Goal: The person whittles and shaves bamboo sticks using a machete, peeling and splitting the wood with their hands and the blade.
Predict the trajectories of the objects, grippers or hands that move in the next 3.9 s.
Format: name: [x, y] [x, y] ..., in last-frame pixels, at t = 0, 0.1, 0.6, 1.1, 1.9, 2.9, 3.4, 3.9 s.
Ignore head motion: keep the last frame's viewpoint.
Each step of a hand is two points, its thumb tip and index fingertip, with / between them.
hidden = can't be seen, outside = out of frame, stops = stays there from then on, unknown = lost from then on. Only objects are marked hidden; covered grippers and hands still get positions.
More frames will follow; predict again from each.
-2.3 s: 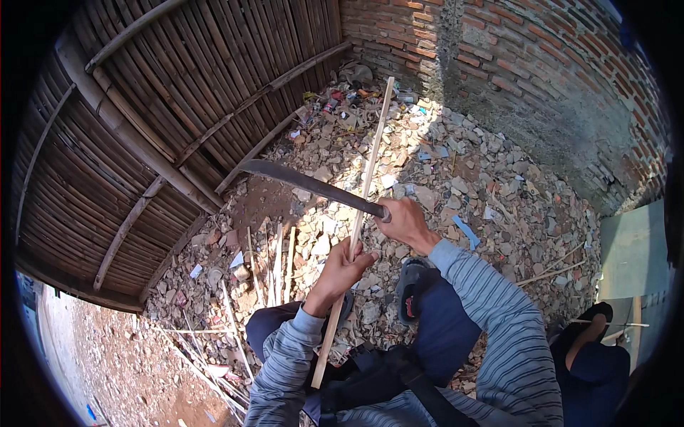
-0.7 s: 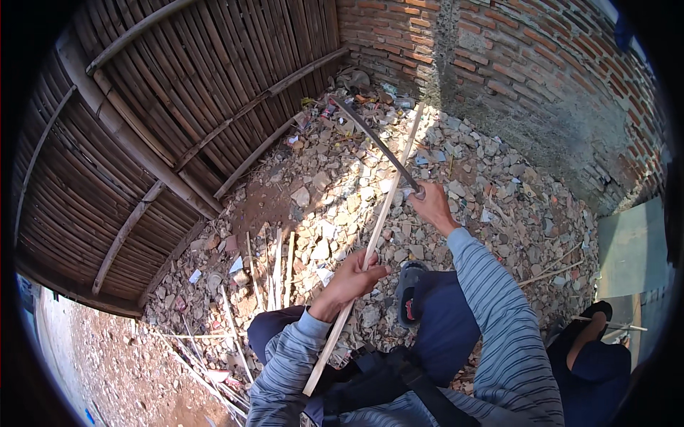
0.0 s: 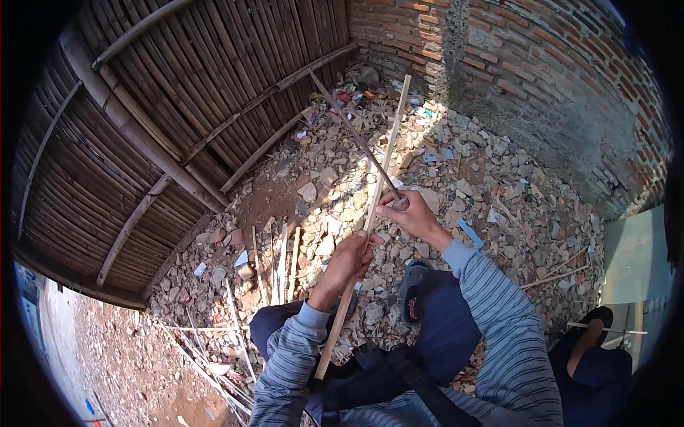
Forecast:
machete: [363, 147] [365, 147] [371, 148] [319, 210] [325, 204] [333, 187] [330, 185] [340, 180]
long pale bamboo strip: [371, 217] [372, 219] [372, 216] [361, 221] [358, 224] [360, 227] [362, 227] [368, 230]
left hand: [362, 232]/[381, 244] [365, 233]/[383, 243] [368, 235]/[374, 243] [360, 238]/[358, 247] [363, 242]/[354, 248] [364, 243]/[354, 249] [366, 243]/[357, 250] [370, 245]/[360, 253]
right hand: [380, 209]/[382, 208] [380, 212]/[383, 209] [383, 210]/[385, 210] [372, 235]/[379, 229] [379, 228]/[385, 224] [381, 219]/[386, 217] [386, 214]/[391, 215] [390, 210]/[395, 208]

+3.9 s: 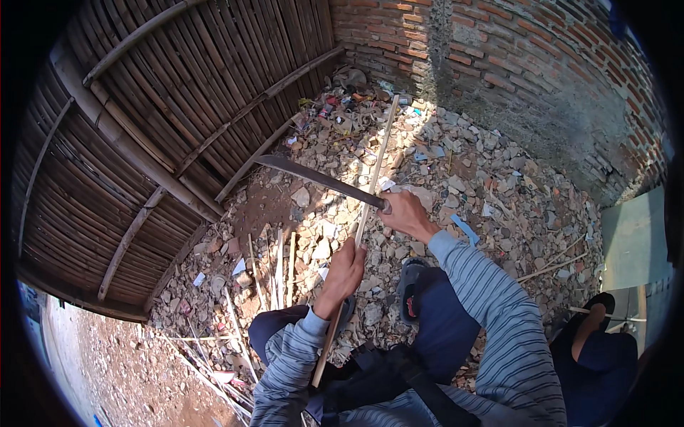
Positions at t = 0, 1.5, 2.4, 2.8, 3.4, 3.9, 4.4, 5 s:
machete: [329, 183] [355, 172] [376, 137] [379, 141] [401, 138] [412, 126] [428, 121] [427, 127]
long pale bamboo strip: [359, 231] [367, 239] [357, 226] [372, 224] [380, 218] [330, 195] [355, 170] [375, 206]
left hand: [361, 246]/[353, 254] [369, 254]/[362, 261] [350, 236]/[371, 247] [360, 236]/[383, 243] [362, 238]/[375, 239] [326, 222]/[337, 216] [338, 223]/[332, 205] [345, 293]/[327, 269]
right hand: [380, 210]/[386, 208] [404, 197]/[405, 191] [384, 193]/[384, 193] [380, 200]/[384, 199] [389, 188]/[392, 190] [396, 180]/[387, 182] [405, 169]/[391, 168] [389, 191]/[386, 196]

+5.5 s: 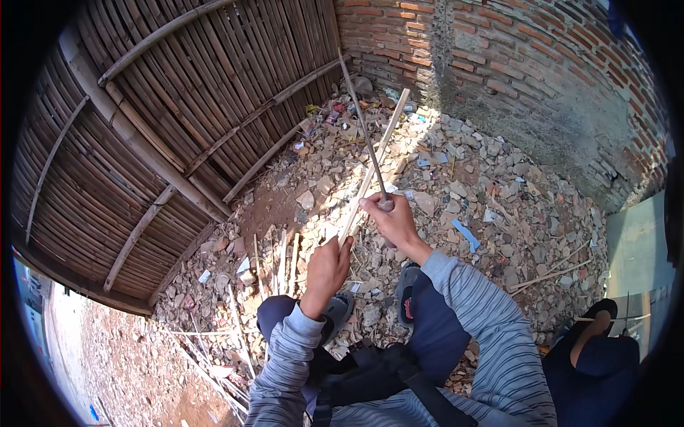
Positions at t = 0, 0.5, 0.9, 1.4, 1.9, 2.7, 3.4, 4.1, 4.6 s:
machete: [367, 139] [294, 221] [287, 227] [301, 210] [337, 165] [290, 227] [306, 194] [309, 203] [338, 161]
long pale bamboo strip: [359, 199] [348, 203] [343, 203] [346, 196] [349, 194] [351, 187] [350, 187] [351, 188] [356, 187]
left hand: [350, 241]/[339, 253] [340, 244]/[333, 256] [335, 249]/[330, 264] [334, 248]/[331, 265] [333, 253]/[329, 270] [338, 249]/[332, 268] [337, 252]/[332, 268] stops
right hand: [362, 203]/[366, 208] [355, 242]/[357, 232] [352, 242]/[355, 234] [363, 229]/[364, 218] [385, 197]/[388, 193] [356, 238]/[356, 226] [364, 221]/[366, 211] [369, 214]/[372, 208] [381, 199]/[385, 193]

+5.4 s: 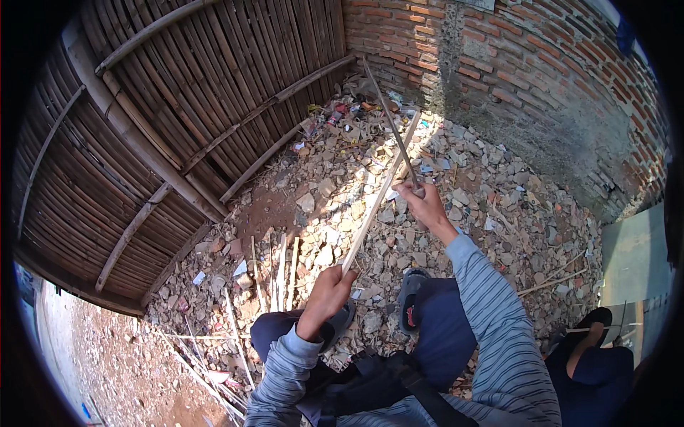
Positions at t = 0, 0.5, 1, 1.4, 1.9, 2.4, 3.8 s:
machete: [395, 132] [421, 147] [379, 144] [386, 146] [373, 148] [374, 148] [321, 177]
long pale bamboo strip: [381, 196] [394, 197] [395, 186] [382, 190] [380, 192] [382, 189] [373, 175]
left hand: [356, 272]/[347, 288] [377, 261]/[349, 241] [376, 235]/[369, 242] [364, 232]/[367, 240] [364, 235]/[366, 240] [363, 233]/[368, 241] [352, 226]/[352, 245]
right hand: [400, 188]/[403, 192] [398, 191]/[398, 197] [386, 205]/[391, 208] [383, 204]/[385, 208] [379, 212]/[384, 209] [380, 210]/[385, 208] [380, 221]/[387, 210]

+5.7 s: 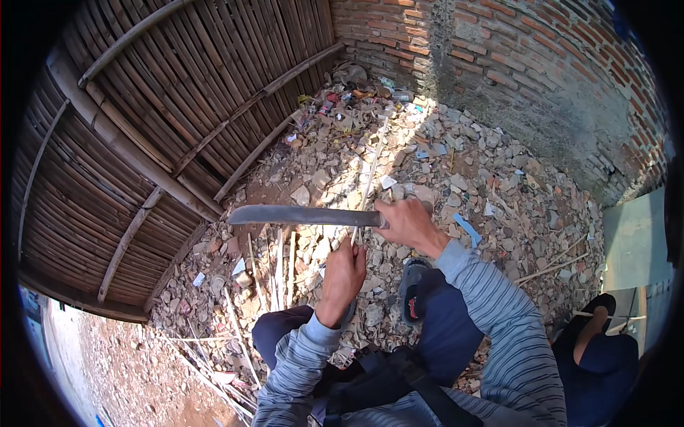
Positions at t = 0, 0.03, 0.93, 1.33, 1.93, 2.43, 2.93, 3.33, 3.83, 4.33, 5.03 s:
machete: [314, 216] [316, 216] [317, 191] [345, 168] [349, 176] [316, 215] [314, 211] [319, 201] [309, 212] [309, 207] [316, 190]
long pale bamboo strip: [368, 189] [368, 189] [359, 187] [354, 189] [343, 183] [346, 184] [348, 179] [350, 181] [356, 182] stops
left hand: [363, 248]/[354, 252] [364, 247]/[354, 255] [329, 225]/[353, 240] [324, 225]/[352, 238] [350, 230]/[345, 239] [329, 229]/[344, 233] [339, 226]/[346, 235] [352, 232]/[348, 238] [361, 239]/[353, 238] [355, 239]/[348, 244] [353, 241]/[351, 246]
right hand: [378, 222]/[383, 208] [378, 224]/[382, 210] [381, 218]/[387, 207] [395, 210]/[397, 204] [409, 208]/[411, 199] [380, 236]/[382, 226] [371, 239]/[370, 227] [373, 236]/[377, 227] [368, 238]/[371, 228] [369, 233]/[373, 221] [374, 225]/[377, 215]

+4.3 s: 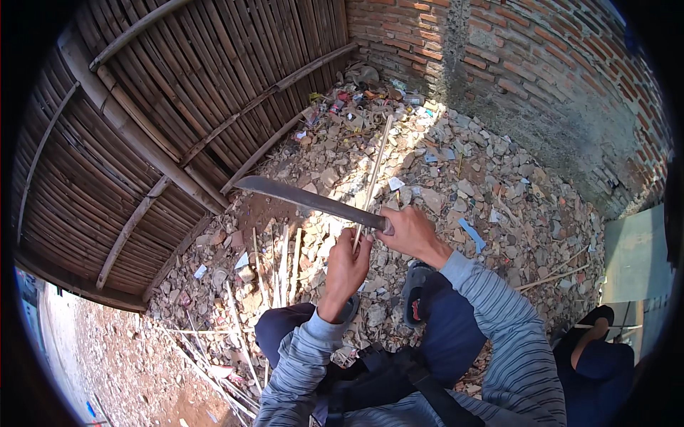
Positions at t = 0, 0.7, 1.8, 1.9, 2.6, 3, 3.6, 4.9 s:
machete: [321, 203] [328, 187] [358, 161] [358, 165] [328, 200] [330, 196] [322, 201] [331, 189]
right hand: [380, 232]/[384, 220] [386, 224]/[388, 214] [401, 208]/[404, 201] [401, 209]/[405, 201] [390, 222]/[390, 216] [389, 223]/[389, 211] [386, 227]/[388, 220] [392, 218]/[391, 209]

